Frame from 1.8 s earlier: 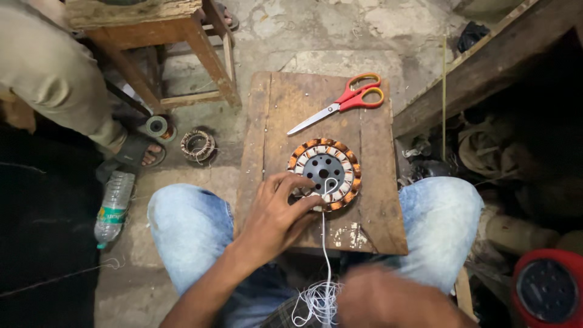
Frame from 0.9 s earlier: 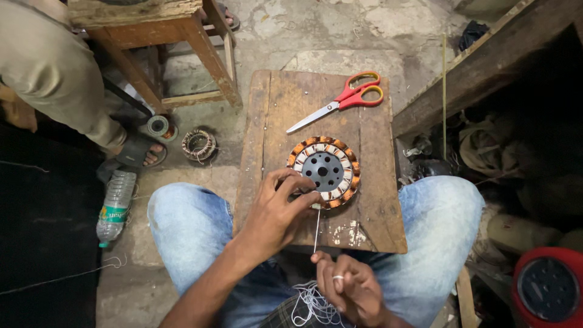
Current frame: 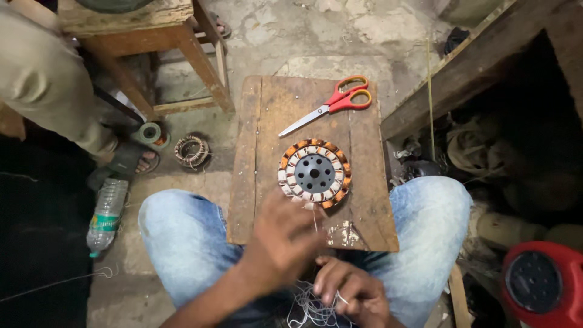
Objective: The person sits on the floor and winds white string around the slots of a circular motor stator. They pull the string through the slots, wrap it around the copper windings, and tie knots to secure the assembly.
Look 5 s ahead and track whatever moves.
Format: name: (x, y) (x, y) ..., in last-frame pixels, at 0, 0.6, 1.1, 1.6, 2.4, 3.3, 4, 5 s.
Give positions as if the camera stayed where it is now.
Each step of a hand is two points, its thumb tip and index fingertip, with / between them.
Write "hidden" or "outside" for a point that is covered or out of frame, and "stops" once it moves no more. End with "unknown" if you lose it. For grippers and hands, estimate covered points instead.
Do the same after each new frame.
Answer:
white string: (314, 301) (319, 297) (303, 238) (311, 264) (259, 152) (314, 222) (316, 214) (306, 216)
left hand: (316, 244)/(321, 232) (312, 273)/(304, 250) (227, 247)/(228, 256) (314, 280)/(313, 268) (125, 120)/(159, 134) (308, 231)/(308, 203) (295, 207)/(300, 199) (280, 207)/(281, 185)
right hand: (352, 304)/(345, 309) (382, 246)/(377, 246) (388, 229)/(384, 220) (328, 267)/(326, 255) (377, 174)/(378, 166) (328, 229)/(328, 217) (333, 208)/(336, 196) (331, 213)/(332, 202)

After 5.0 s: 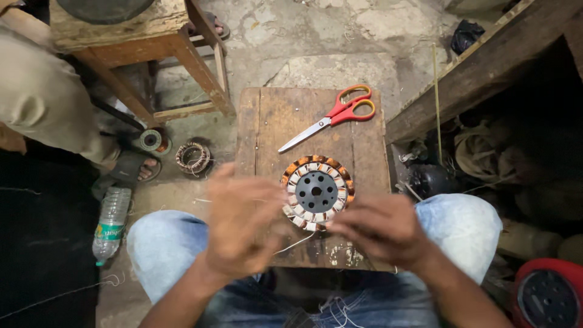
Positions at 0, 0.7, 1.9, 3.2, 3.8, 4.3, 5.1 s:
white string: (310, 233) (313, 237) (319, 231) (314, 244) (319, 242) (256, 199) (316, 239)
left hand: (281, 225)/(282, 203) (294, 222)/(293, 209) (291, 232)/(280, 203) (314, 255)/(309, 219) (318, 260)/(314, 223) (269, 213)/(239, 183) (323, 259)/(319, 221)
right hand: (335, 228)/(337, 217) (329, 240)/(329, 228) (341, 241)/(343, 228) (328, 249)/(325, 239) (336, 248)/(335, 238) (355, 214)/(354, 206) (330, 242)/(328, 229)

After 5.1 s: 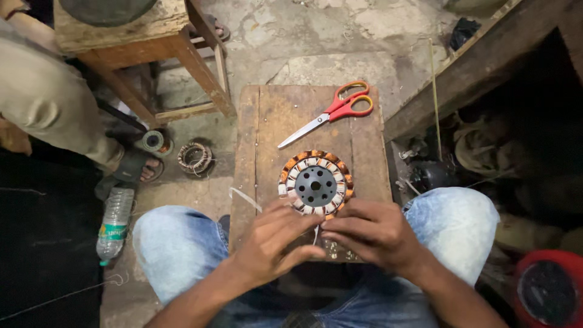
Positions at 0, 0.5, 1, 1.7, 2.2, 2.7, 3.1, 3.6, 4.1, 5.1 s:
white string: (316, 233) (316, 255) (376, 267) (323, 225) outside (367, 295) (367, 296) (368, 299) (371, 301) (314, 260)
left hand: (322, 253)/(318, 216) (313, 237)/(319, 237) (329, 304)/(328, 291) (321, 232)/(319, 223) (314, 237)/(314, 230) (314, 233)/(309, 228) (300, 224)/(292, 221) (305, 230)/(299, 224) (299, 240)/(312, 221) (325, 288)/(343, 263)
right hand: (329, 236)/(328, 223) (331, 239)/(325, 225) (515, 151)/(490, 163) (338, 226)/(335, 211) (334, 230)/(332, 216) (339, 225)/(339, 215) (334, 214)/(337, 208) (330, 214)/(329, 207) (324, 216)/(322, 208) outside

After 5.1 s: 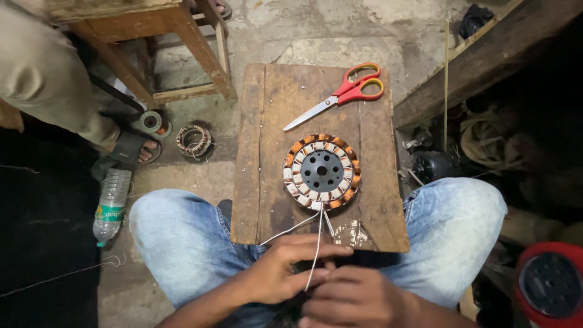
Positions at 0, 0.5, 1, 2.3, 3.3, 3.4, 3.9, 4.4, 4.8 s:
white string: (318, 248) (320, 253) (315, 252) (329, 252) (319, 247) (325, 247) (316, 243) (323, 245) (313, 242)
left hand: (328, 276)/(347, 251) (332, 305)/(343, 290) (324, 295)/(329, 297) (330, 302)/(333, 290) (320, 276)/(324, 270) (325, 288)/(331, 281) (323, 278)/(326, 265) (319, 278)/(324, 269) (315, 271)/(318, 259)
right hand: (313, 324)/(312, 316) (326, 240)/(327, 220) (339, 277)/(333, 264) (329, 229)/(340, 219) (327, 244)/(334, 230) (322, 231)/(328, 215) (332, 239)/(340, 226) (342, 311)/(327, 302) outside

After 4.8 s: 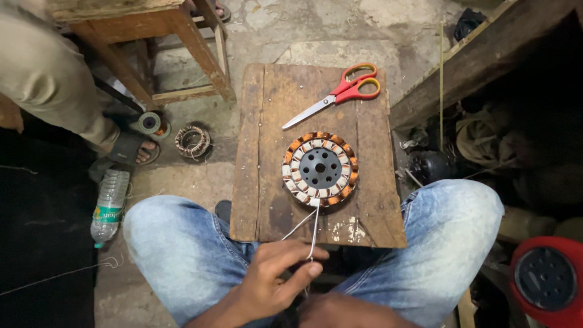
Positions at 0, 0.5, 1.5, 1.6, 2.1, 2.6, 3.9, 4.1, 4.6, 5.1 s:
white string: (313, 241) (305, 235) (320, 265) (322, 264) (321, 256) (320, 251) (319, 242) (321, 244) (323, 249) (317, 250)
left hand: (316, 268)/(319, 257) (299, 271)/(304, 258) outside outside (325, 297)/(330, 294) (328, 282)/(331, 277) (325, 273)/(326, 267) (324, 273)/(324, 266) (326, 279)/(324, 272) (322, 276)/(320, 269)
right hand: outside (328, 294)/(334, 290) (327, 241)/(326, 229) (342, 273)/(334, 261) (333, 231)/(338, 222) (336, 233)/(342, 223) (320, 276)/(322, 270) (340, 285)/(343, 276) (342, 302)/(344, 295) (322, 298)/(319, 290)

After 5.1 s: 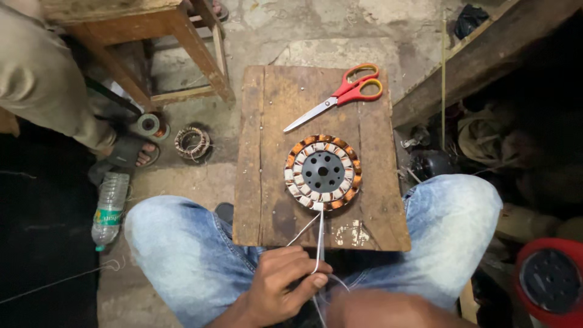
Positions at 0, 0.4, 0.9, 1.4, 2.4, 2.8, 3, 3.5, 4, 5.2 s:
white string: (320, 251) (325, 249) (332, 256) (317, 261) (328, 262) (321, 263) (325, 264) (339, 253) (330, 223) (327, 222)
left hand: (325, 277)/(323, 271) (333, 285)/(330, 276) (331, 326)/(333, 316) (325, 318)/(327, 309) outside/(341, 326) outside/(320, 327) outside (336, 200)/(341, 183) (308, 210)/(307, 190) (320, 219)/(317, 203)
right hand: (325, 299)/(321, 291) (328, 233)/(331, 225) (359, 248)/(363, 235) (347, 299)/(341, 283) (330, 230)/(332, 218) outside/(367, 321) (351, 272)/(348, 254) (338, 239)/(331, 228) (330, 204)/(336, 197) (329, 201)/(334, 194)

